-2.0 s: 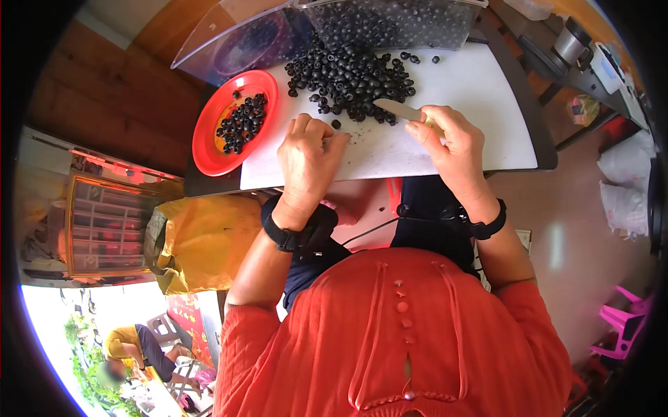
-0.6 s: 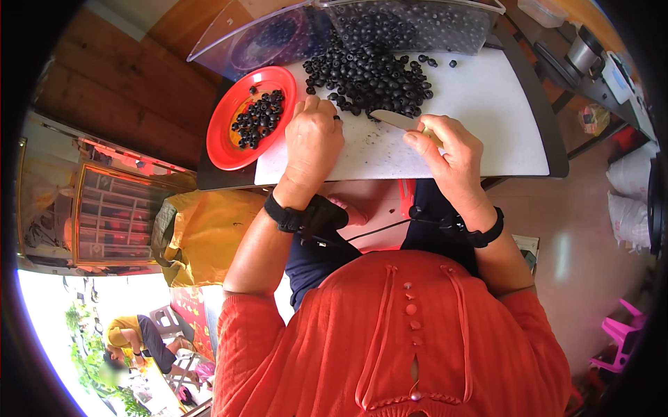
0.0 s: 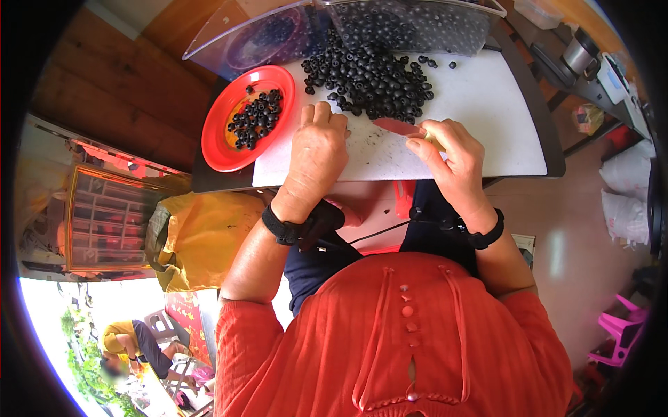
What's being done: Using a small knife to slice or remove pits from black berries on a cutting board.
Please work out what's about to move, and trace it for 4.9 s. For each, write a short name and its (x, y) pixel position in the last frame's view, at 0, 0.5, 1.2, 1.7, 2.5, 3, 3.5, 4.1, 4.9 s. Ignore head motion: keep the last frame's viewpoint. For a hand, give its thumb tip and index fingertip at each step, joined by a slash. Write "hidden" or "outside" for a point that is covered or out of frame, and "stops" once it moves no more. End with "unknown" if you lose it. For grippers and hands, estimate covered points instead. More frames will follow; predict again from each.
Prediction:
small paring knife: (403, 128) (409, 135) (406, 132) (401, 135) (398, 140) (425, 116) (421, 123) (419, 131) (416, 109)
black berry: (346, 125) (358, 132) (370, 133) (370, 136) (365, 138) hidden hidden hidden hidden
left hand: (338, 132)/(342, 122) (349, 133)/(360, 125) (367, 137)/(380, 119) (368, 139)/(380, 120) (360, 140)/(373, 128) (260, 104)/(261, 92) (373, 122)/(372, 111) (339, 145)/(334, 130) (346, 134)/(335, 128)
right hand: (412, 138)/(422, 130) (417, 143)/(425, 136) (410, 141)/(423, 141) (404, 142)/(421, 141) (403, 147)/(420, 146) (433, 130)/(439, 131) (432, 136)/(439, 132) (430, 140)/(439, 135) (432, 122)/(431, 118)

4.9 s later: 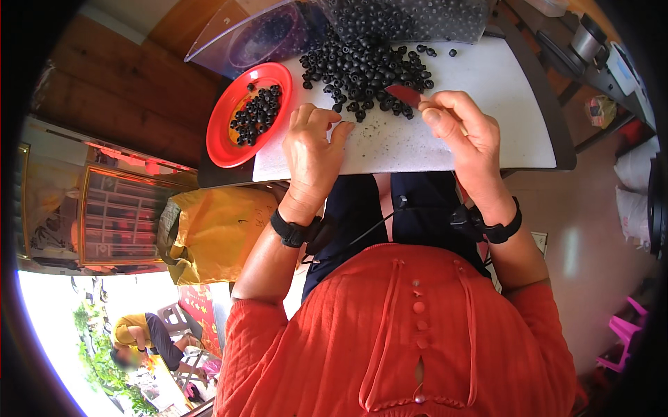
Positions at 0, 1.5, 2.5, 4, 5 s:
small paring knife: (410, 98) (399, 127) (397, 129) (410, 122) (402, 125)
black berry: hidden hidden hidden (360, 112) (369, 127)
left hand: (345, 126)/(334, 121) (360, 128)/(371, 114) (366, 131)/(379, 115) (359, 118)/(355, 110) (365, 133)/(371, 122)
right hand: (427, 111)/(428, 107) (412, 129)/(425, 141) (407, 130)/(430, 144) (423, 124)/(426, 131) (415, 128)/(424, 138)

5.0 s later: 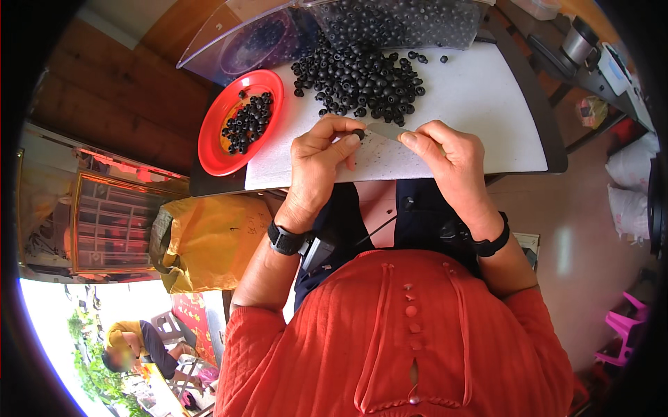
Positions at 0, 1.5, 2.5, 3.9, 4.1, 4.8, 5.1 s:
small paring knife: (392, 132) (390, 137) (411, 120) (406, 109) (405, 112) stops
black berry: (359, 134) (361, 139) (238, 106) hidden hidden hidden hidden
left hand: (356, 141)/(361, 130) (360, 141)/(370, 125) (237, 110)/(238, 98) (363, 149)/(367, 113) (350, 155)/(343, 112) (378, 145)/(381, 133) (394, 138)/(394, 129)
right hand: (406, 135)/(415, 145) (399, 139)/(424, 152) (423, 126)/(422, 134) (420, 116)/(424, 132) stops

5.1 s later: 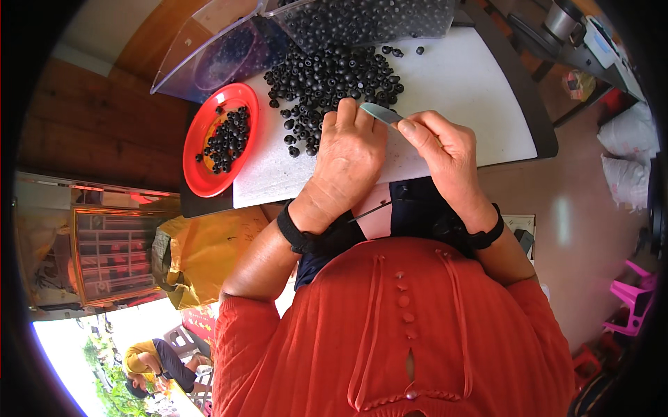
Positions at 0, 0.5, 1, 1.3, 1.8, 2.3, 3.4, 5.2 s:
small paring knife: (387, 116) (386, 117) (373, 146) (374, 145) (373, 147) (372, 146) (375, 151) (368, 149)
black berry: hidden hidden (347, 154) (348, 150) (341, 150) (341, 150) (214, 125) hidden
left hand: (375, 140)/(374, 130) (367, 177)/(368, 167) (334, 152)/(347, 142) (335, 149)/(349, 132) (334, 150)/(345, 130) (337, 152)/(349, 132) (214, 127)/(213, 112) (333, 157)/(340, 140)
right hand: (402, 121)/(406, 132) (402, 123)/(405, 131) (387, 148)/(398, 154) (387, 147)/(399, 153) (386, 149)/(400, 154) (386, 150)/(401, 155) (389, 151)/(396, 153) (377, 154)/(395, 158)

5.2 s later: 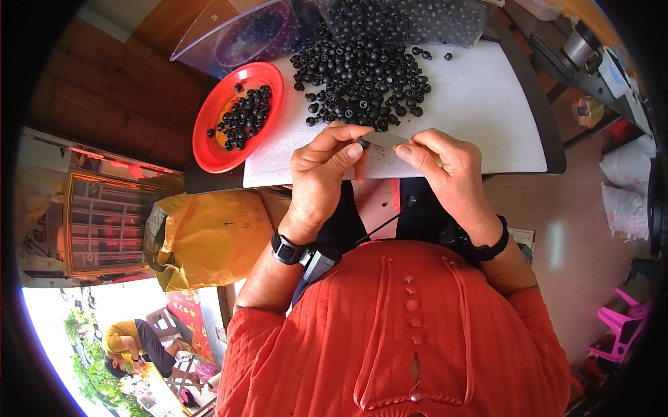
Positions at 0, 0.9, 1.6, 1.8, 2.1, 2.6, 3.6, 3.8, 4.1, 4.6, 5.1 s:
small paring knife: (391, 142) (391, 144) (391, 141) (391, 141) (385, 149) (393, 147) (409, 138) (390, 144) (395, 130) (392, 147) (391, 138)
black berry: hidden hidden hidden hidden hidden hidden (338, 140) (340, 139) (339, 141) (349, 138) (367, 141)
left hand: (356, 146)/(365, 130) (358, 144)/(371, 127) (356, 143)/(368, 125) (355, 142)/(369, 126) (360, 146)/(372, 134) (238, 113)/(240, 97) (334, 146)/(333, 138) (336, 144)/(336, 137) (336, 148)/(338, 135) (342, 143)/(352, 131) (359, 141)/(371, 123)
right hand: (401, 148)/(416, 154) (401, 149)/(418, 156) (400, 147)/(417, 154) (400, 149)/(417, 154) (400, 151)/(413, 157) (405, 150)/(414, 151) (425, 145)/(425, 139) (409, 145)/(412, 140) (411, 137)/(418, 135) (404, 147)/(422, 148) (401, 140)/(418, 151)

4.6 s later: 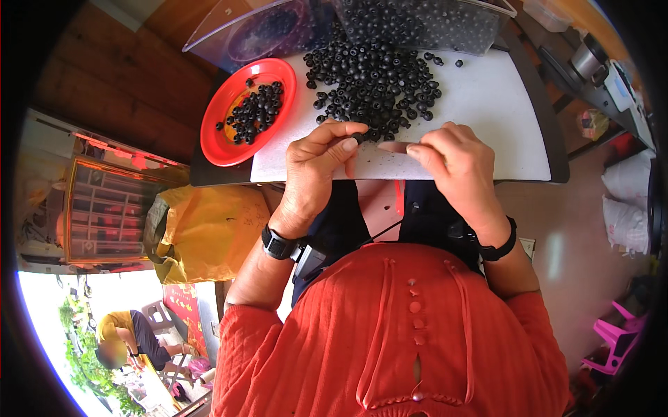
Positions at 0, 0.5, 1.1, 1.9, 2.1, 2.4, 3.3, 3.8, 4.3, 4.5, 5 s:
black berry: (359, 138) (376, 141) (377, 143) (349, 123) (239, 92) hidden hidden hidden hidden hidden hidden
black berry: (320, 119) (320, 119) (320, 119) (320, 119) (320, 119) (320, 119) (321, 129) (358, 136) (374, 140) stops
left hand: (352, 142)/(362, 131) (369, 140)/(381, 123) (371, 142)/(384, 129) (338, 124)/(347, 111) (238, 95)/(240, 83) (308, 119)/(304, 109) (314, 132)/(316, 124) (348, 135)/(359, 125) (363, 139)/(377, 122) (368, 141)/(381, 124) (366, 140)/(382, 125)

